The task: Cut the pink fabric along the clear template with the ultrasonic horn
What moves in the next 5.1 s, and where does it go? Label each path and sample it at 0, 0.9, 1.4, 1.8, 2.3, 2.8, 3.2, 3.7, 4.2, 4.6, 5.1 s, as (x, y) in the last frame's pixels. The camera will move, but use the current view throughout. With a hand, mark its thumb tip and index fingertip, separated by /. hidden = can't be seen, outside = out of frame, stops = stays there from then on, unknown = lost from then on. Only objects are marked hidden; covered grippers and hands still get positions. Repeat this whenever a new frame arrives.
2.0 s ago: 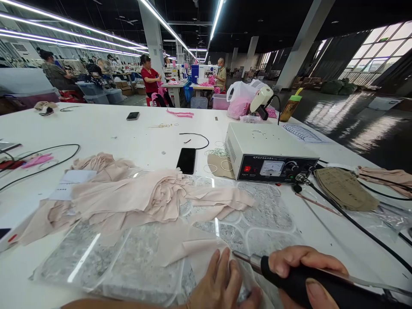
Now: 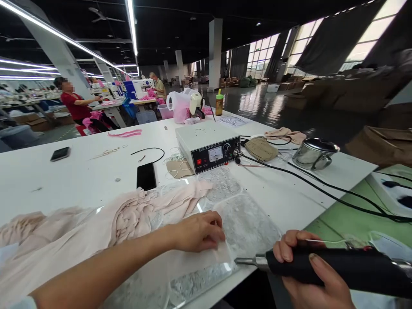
black handheld ultrasonic horn: (335, 267) (334, 284) (335, 293) (330, 292) (329, 293) (325, 291) (330, 296) (318, 286) (314, 287) (312, 285) (341, 303)
left hand: (214, 247)/(222, 244) (217, 243)/(219, 247) (217, 255)/(220, 258) (215, 255)/(220, 260) (215, 254)/(222, 261) (216, 256)/(222, 260) (215, 256)/(223, 259) (215, 255)/(223, 261) (215, 255)/(222, 260) (215, 254)/(222, 260) (216, 253)/(224, 255)
right hand: (315, 253)/(305, 243) (309, 266)/(303, 255) (312, 275)/(305, 259) (314, 275)/(304, 260) (311, 275)/(303, 260) (310, 273)/(303, 260) (319, 278)/(311, 266) (303, 270)/(300, 263) (302, 270)/(294, 262) (299, 270)/(292, 265) (307, 278)/(298, 267)

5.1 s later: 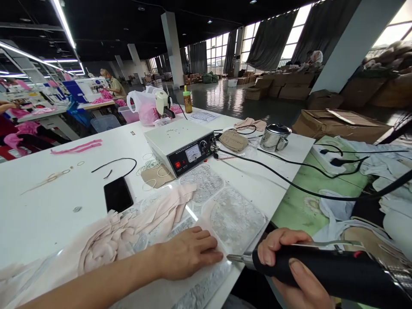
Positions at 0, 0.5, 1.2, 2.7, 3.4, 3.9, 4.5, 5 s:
black handheld ultrasonic horn: (325, 270) (324, 270) (310, 263) (308, 263) (295, 246) (296, 244) (298, 243) (305, 243)
sheer pale pink fabric piece: (177, 287) (179, 290) (168, 297) (186, 279) (186, 281) (181, 284) (182, 276) (185, 273)
left hand: (214, 258)/(221, 257) (210, 258)/(219, 252) (212, 264)/(221, 255) (197, 244)/(208, 241) (208, 246)/(211, 246) (209, 243)/(209, 243) stops
right hand: (297, 257)/(288, 249) (297, 256)/(288, 248) (292, 251)/(286, 243) (281, 249)/(276, 242) (285, 241)/(278, 231) unknown

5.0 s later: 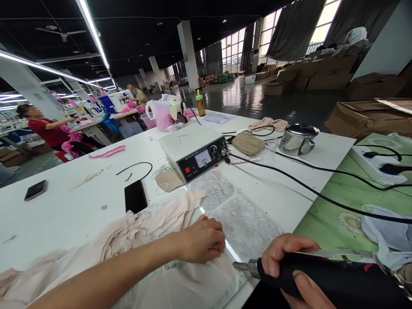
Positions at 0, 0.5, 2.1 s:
black handheld ultrasonic horn: (325, 280) (326, 279) (314, 268)
sheer pale pink fabric piece: (190, 282) (190, 282) (193, 291)

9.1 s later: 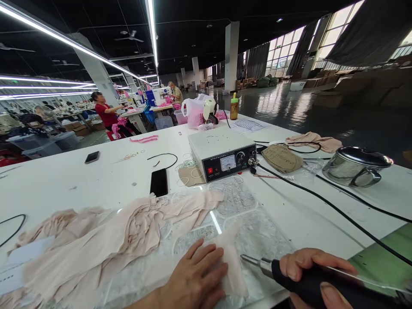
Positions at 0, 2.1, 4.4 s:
black handheld ultrasonic horn: (335, 291) hidden outside
sheer pale pink fabric piece: (222, 270) (180, 296) (181, 290)
left hand: (225, 291)/(227, 270) (220, 253)/(218, 257) (219, 253)/(216, 256)

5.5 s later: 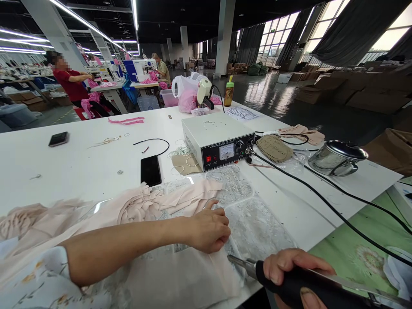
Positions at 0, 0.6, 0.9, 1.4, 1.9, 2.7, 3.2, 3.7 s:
black handheld ultrasonic horn: (325, 293) (309, 280) (308, 279) (323, 293) (340, 303) (331, 271) (327, 268) (323, 263)
sheer pale pink fabric piece: (185, 278) (184, 277) (184, 277) (188, 278) (207, 288) (196, 280) stops
left hand: (221, 238)/(218, 244) (219, 239)/(216, 244) (218, 239)/(216, 245) (220, 242)/(223, 239) (211, 265)/(214, 268) (222, 251)/(222, 247) (223, 262)/(224, 254) (223, 264)/(223, 257)
right hand: (308, 284)/(302, 266) (291, 266)/(287, 253) (291, 265)/(288, 256) (304, 283)/(298, 267) (318, 287)/(312, 273) (291, 241)/(292, 232) (290, 241)/(289, 229) (290, 241)/(288, 230)

